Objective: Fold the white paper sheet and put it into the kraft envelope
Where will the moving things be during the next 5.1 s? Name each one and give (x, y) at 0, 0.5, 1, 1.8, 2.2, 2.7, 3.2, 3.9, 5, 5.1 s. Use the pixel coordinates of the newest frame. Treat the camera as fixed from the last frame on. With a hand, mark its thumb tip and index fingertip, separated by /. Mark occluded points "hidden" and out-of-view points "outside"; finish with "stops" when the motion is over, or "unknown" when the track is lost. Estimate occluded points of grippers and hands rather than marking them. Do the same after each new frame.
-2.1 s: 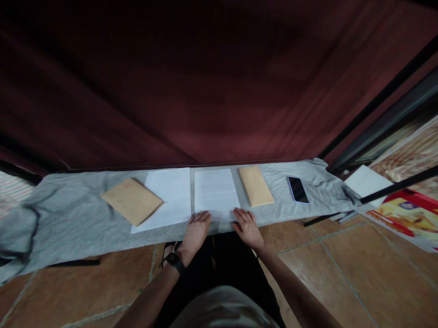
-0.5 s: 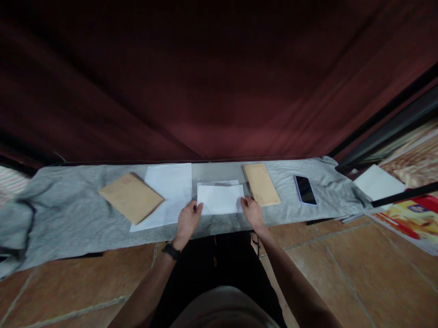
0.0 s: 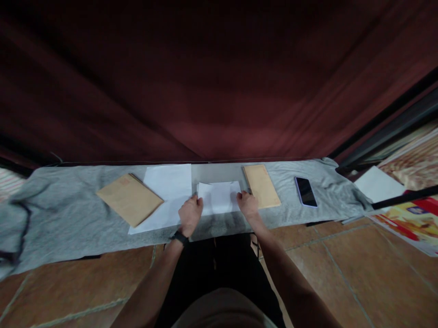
left hand: (200, 200)/(197, 202) (200, 199)/(197, 200) (201, 199)/(197, 200) (217, 203)/(217, 192) (215, 202)/(215, 191) (212, 195)/(205, 185) (215, 201)/(217, 190) (212, 198)/(205, 188) (220, 203)/(219, 191) (221, 200)/(220, 188)
right hand: (240, 195)/(242, 197) (239, 194)/(241, 190) (221, 200)/(222, 190) (223, 198)/(222, 189) (217, 195)/(218, 187) (227, 195)/(232, 184) (219, 194)/(220, 185) (227, 193)/(233, 183) (228, 198)/(231, 188) (229, 199)/(231, 188)

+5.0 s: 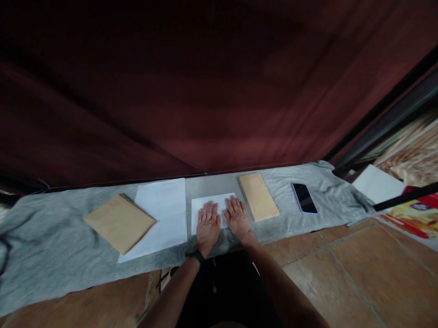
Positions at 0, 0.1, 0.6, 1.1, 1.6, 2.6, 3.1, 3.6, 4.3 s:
left hand: (216, 218)/(215, 205) (217, 214)/(216, 202) (209, 212)/(208, 201) (208, 210)/(201, 200) (215, 233)/(215, 219) (205, 233)/(213, 222) (205, 220)/(202, 214) (199, 218)/(192, 200) (200, 218)/(194, 203)
right hand: (225, 212)/(227, 201) (225, 212)/(227, 200) (214, 208)/(214, 199) (227, 207)/(232, 195) (226, 223)/(225, 211) (218, 229)/(212, 218) (231, 212)/(227, 208) (240, 222)/(239, 221) (223, 220)/(221, 208)

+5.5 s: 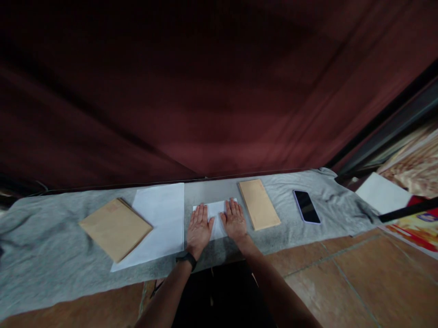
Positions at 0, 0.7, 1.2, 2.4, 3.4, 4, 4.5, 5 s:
left hand: (212, 219)/(205, 207) (209, 233)/(203, 218) (226, 229)/(226, 215) (219, 246)/(223, 232) (217, 226)/(217, 214) (216, 221)/(216, 209) (215, 220)/(209, 207) (215, 220)/(209, 208)
right hand: (222, 214)/(227, 202) (231, 230)/(237, 216) (233, 234)/(239, 219) (234, 233)/(237, 218) (219, 223)/(216, 212) (221, 218)/(219, 208) (226, 215)/(228, 203) (221, 214)/(222, 204)

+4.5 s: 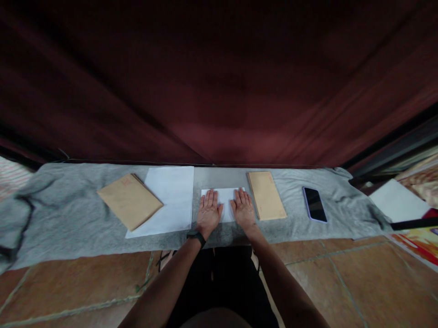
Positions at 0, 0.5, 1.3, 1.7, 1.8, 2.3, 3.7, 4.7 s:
left hand: (221, 205)/(216, 193) (222, 206)/(216, 193) (221, 203)/(214, 191) (224, 215)/(227, 203) (224, 216)/(226, 204) (223, 232)/(229, 219) (232, 205)/(230, 193) (226, 202)/(226, 191)
right hand: (232, 202)/(236, 191) (228, 200)/(229, 191) (232, 201)/(237, 190) (232, 201)/(237, 190) (233, 203)/(238, 192) (232, 227)/(233, 213) (240, 233)/(243, 218) (233, 205)/(233, 194)

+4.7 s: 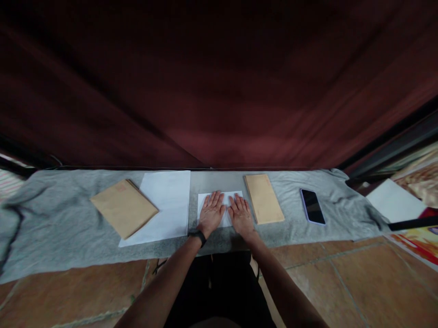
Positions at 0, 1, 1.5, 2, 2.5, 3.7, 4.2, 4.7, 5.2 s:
left hand: (223, 207)/(223, 195) (211, 227)/(205, 212) (209, 234)/(203, 218) (209, 236)/(202, 220) (209, 237)/(202, 220) (195, 234)/(200, 221) (237, 219)/(241, 209) (224, 210)/(227, 198) (212, 248)/(217, 231)
right hand: (231, 209)/(230, 198) (234, 214)/(238, 202) (238, 236)/(244, 220) (240, 216)/(246, 208) (242, 213)/(244, 213) (232, 240)/(224, 235) (235, 245)/(224, 234) stops

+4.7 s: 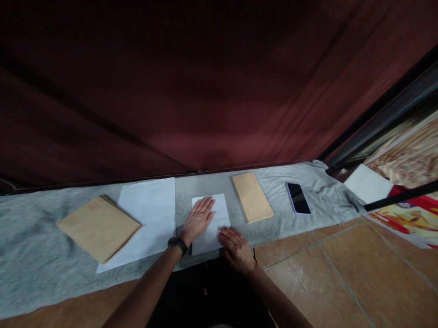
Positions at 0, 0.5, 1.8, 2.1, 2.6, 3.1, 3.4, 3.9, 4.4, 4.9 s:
left hand: (213, 215)/(216, 202) (203, 256)/(207, 239) (197, 237)/(199, 236) (196, 228)/(197, 232) (196, 220)/(194, 222) (196, 217)/(194, 219) stops
right hand: (226, 250)/(216, 238) (228, 248)/(217, 239) (229, 228)/(228, 230) (228, 221)/(228, 221) (227, 215)/(229, 211) (226, 212)/(229, 208) (226, 211)/(229, 206) (222, 213)/(222, 206) (213, 220)/(215, 206) (212, 220)/(216, 205)

